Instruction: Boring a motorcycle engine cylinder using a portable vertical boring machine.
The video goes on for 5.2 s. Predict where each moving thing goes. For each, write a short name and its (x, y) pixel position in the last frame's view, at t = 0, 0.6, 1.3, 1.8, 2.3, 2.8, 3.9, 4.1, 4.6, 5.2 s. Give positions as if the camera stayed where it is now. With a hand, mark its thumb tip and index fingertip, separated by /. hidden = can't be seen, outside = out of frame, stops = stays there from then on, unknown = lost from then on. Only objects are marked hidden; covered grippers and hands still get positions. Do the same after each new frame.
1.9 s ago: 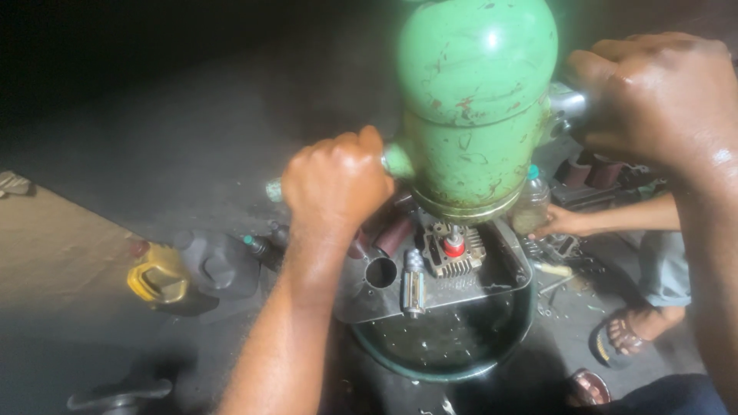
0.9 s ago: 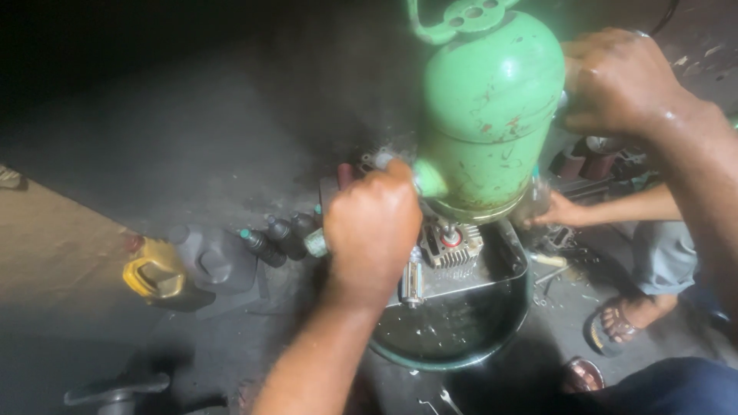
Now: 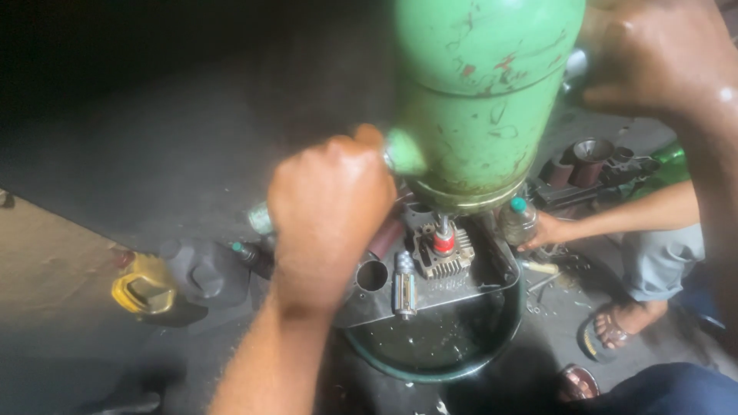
green two-handled boring machine: (479, 95) (464, 100) (466, 120) (473, 136) (471, 119) (477, 103) (450, 117) (449, 121) (445, 138) (467, 126)
honing tool with red collar: (444, 242) (441, 245) (444, 249) (446, 253) (441, 251) (442, 247) (438, 254) (437, 255) (435, 256) (433, 244)
left hand: (364, 163)/(360, 160) (346, 156)/(348, 157) (350, 173)/(354, 178) (364, 189)/(368, 195) (355, 179)/(351, 175) (363, 170)/(358, 172) (342, 171)/(337, 166) (338, 174)/(335, 171) (339, 187)/(340, 186) (355, 182)/(359, 192)
right hand: (576, 78)/(585, 47) (577, 88)/(570, 58) (574, 110)/(577, 86) (571, 127)/(561, 98) (573, 114)/(571, 90) (574, 90)/(564, 55) (566, 111)/(571, 93) (566, 114)/(571, 107) (552, 136)/(563, 123) (542, 116)/(541, 91)

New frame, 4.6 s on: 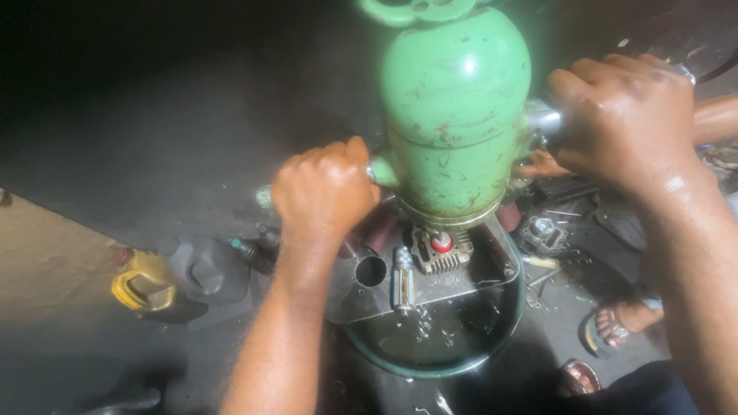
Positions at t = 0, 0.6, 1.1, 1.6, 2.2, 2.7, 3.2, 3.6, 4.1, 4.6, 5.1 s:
green two-handled boring machine: (452, 127) (473, 115) (456, 92) (475, 86) (478, 90) (470, 101) (439, 108) (487, 75) (420, 110) stops
honing tool with red collar: (441, 243) (438, 231) (434, 224) (437, 224) (439, 225) (438, 234) (441, 244) (441, 244) (458, 236) (478, 228) (389, 290)
left hand: (349, 171)/(350, 170) (365, 166)/(369, 176) (351, 136)/(344, 128) (364, 152)/(365, 154) (374, 151)/(376, 160) (357, 148)/(357, 150) (344, 101)/(355, 75) (397, 116)/(389, 65) (448, 268)/(438, 245) (482, 250)/(458, 206) (363, 303)/(365, 299)
right hand: (562, 122)/(574, 109) (552, 104)/(553, 78) (563, 93)/(558, 63) (566, 76)/(564, 47) (541, 82)/(538, 46) (558, 111)/(561, 66) (577, 199)/(560, 127) (467, 260)/(450, 230) (457, 253)/(444, 240) (492, 215)/(465, 199) (491, 197)/(496, 179)

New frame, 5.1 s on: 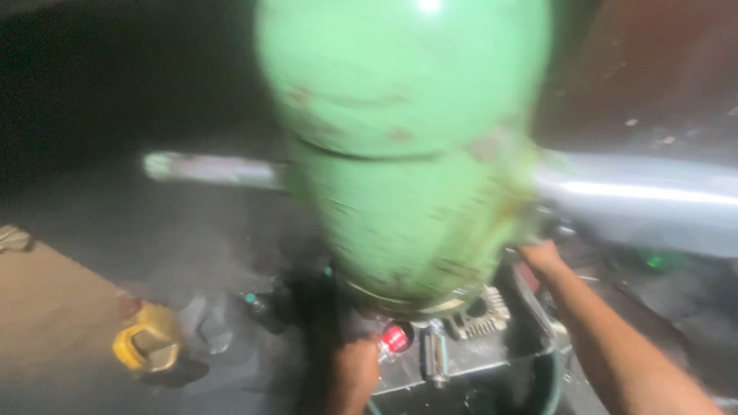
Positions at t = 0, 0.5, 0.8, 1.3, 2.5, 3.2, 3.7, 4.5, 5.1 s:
honing tool with red collar: (392, 340) (390, 339) (361, 405) stops
dark plastic bottle with blue cap: hidden (597, 216) (585, 332) (594, 384) (569, 367) outside outside (570, 372) (603, 347)
small silver piston: hidden hidden (465, 274) (466, 276) (453, 289) (453, 347) (435, 337) (443, 332) (449, 328)
left hand: (366, 352)/(368, 347) (391, 345)/(379, 325) (446, 310)/(448, 303) (458, 317)/(454, 309) (458, 308)/(449, 273) (462, 367)/(462, 331) (437, 323)/(441, 314) (454, 326)/(444, 315) (455, 340)/(452, 318)
right hand: (509, 236)/(515, 217) (565, 239)/(583, 211) (614, 355)/(614, 321) (620, 394)/(614, 374) (579, 398)/(586, 356) outside/(607, 411) outside/(609, 396) (587, 399)/(592, 361) (605, 388)/(626, 329)

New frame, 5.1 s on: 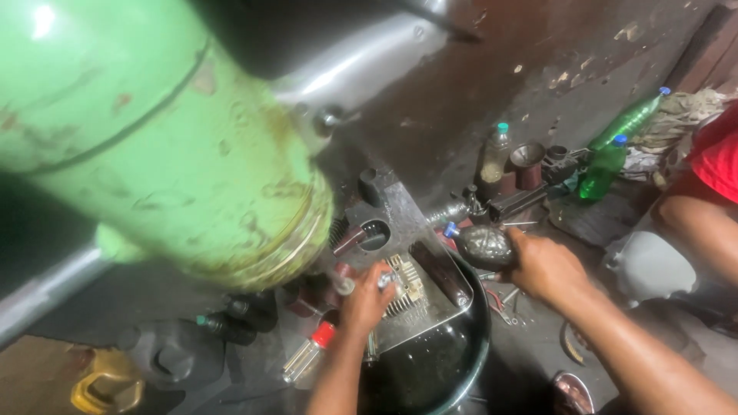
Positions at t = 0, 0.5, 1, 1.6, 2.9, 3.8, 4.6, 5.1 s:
honing tool with red collar: (310, 349) (310, 349) (310, 349) (310, 349) (310, 349) (420, 340) hidden hidden
dark plastic bottle with blue cap: (490, 249) (501, 256) (502, 255) (497, 256) (448, 222) (447, 230) stops
small silver piston: (385, 279) (396, 297) (405, 297) hidden hidden hidden hidden hidden
left hand: (393, 286)/(386, 270) (409, 317)/(394, 301) (413, 322)/(406, 311) (407, 317)/(403, 314) (458, 361)/(449, 338) (434, 335)/(424, 310) (441, 303)/(428, 279) (446, 325)/(428, 292)
right hand: (501, 279)/(508, 230) (511, 289)/(521, 243) (515, 288)/(523, 240) (505, 276)/(512, 236) (429, 242)/(441, 215) (524, 271)/(537, 231) (432, 308)/(434, 287) (427, 319)/(441, 298)

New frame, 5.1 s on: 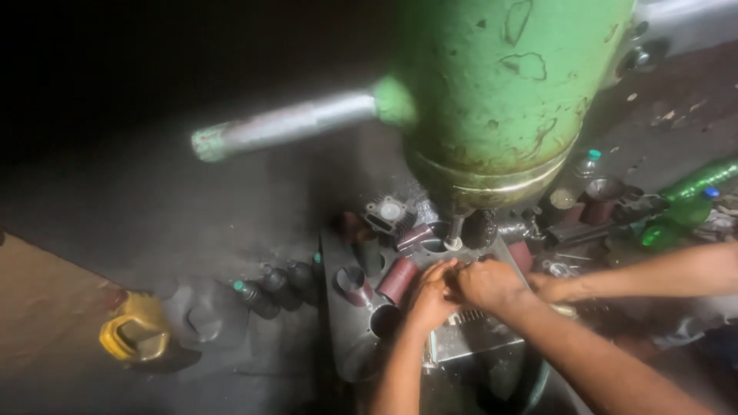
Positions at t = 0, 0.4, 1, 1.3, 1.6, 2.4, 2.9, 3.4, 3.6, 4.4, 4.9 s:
green two-handled boring machine: (507, 81) (507, 81) (513, 100) (448, 78) (429, 73) (394, 117) (466, 81) (471, 69) (460, 73) (455, 87) (454, 103)
left hand: (466, 304)/(456, 269) (478, 303)/(462, 258) (408, 220)/(400, 203) (441, 222)/(414, 180) (483, 229)/(451, 174) (460, 214)/(449, 190) (339, 140)/(337, 108) (333, 135)/(331, 127) (335, 140)/(324, 124) (327, 154)/(320, 145) (328, 162)/(320, 160)
right hand: (452, 292)/(469, 277) (466, 288)/(472, 274) (489, 271)/(496, 261) (491, 253)/(474, 236) (591, 142)/(630, 34) (536, 180)/(620, 87) (588, 139)/(627, 35) (633, 32)/(628, 6) (645, 32)/(631, 8) (628, 53)/(628, 17) (614, 69)/(613, 34)

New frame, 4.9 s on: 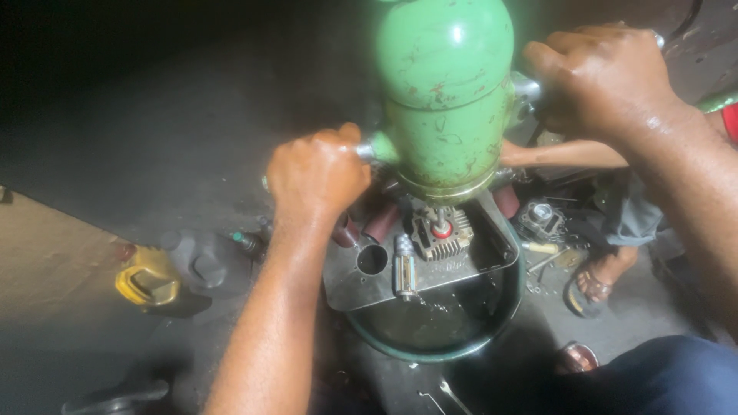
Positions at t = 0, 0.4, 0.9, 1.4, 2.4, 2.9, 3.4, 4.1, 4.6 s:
green two-handled boring machine: (445, 101) (452, 104) (450, 94) (446, 98) (443, 103) (452, 102) (458, 92) (442, 91) (442, 98)
honing tool with red collar: (442, 229) (442, 224) (438, 224) (442, 226) (437, 223) (435, 218) stops
left hand: (353, 149)/(346, 147) (355, 153)/(350, 157) (351, 155)/(347, 153) (351, 132)/(337, 135) (353, 139)/(341, 145) (354, 154)/(351, 159) (354, 146)/(351, 147) (352, 123)/(340, 127) (351, 132)/(342, 134)
right hand: (549, 93)/(547, 72) (552, 92)/(541, 66) (546, 82)/(523, 50) (561, 96)/(563, 75) (550, 89)/(555, 81) (538, 88)/(524, 65) (549, 74)/(541, 60) (550, 93)/(552, 68) (551, 92)/(556, 83)

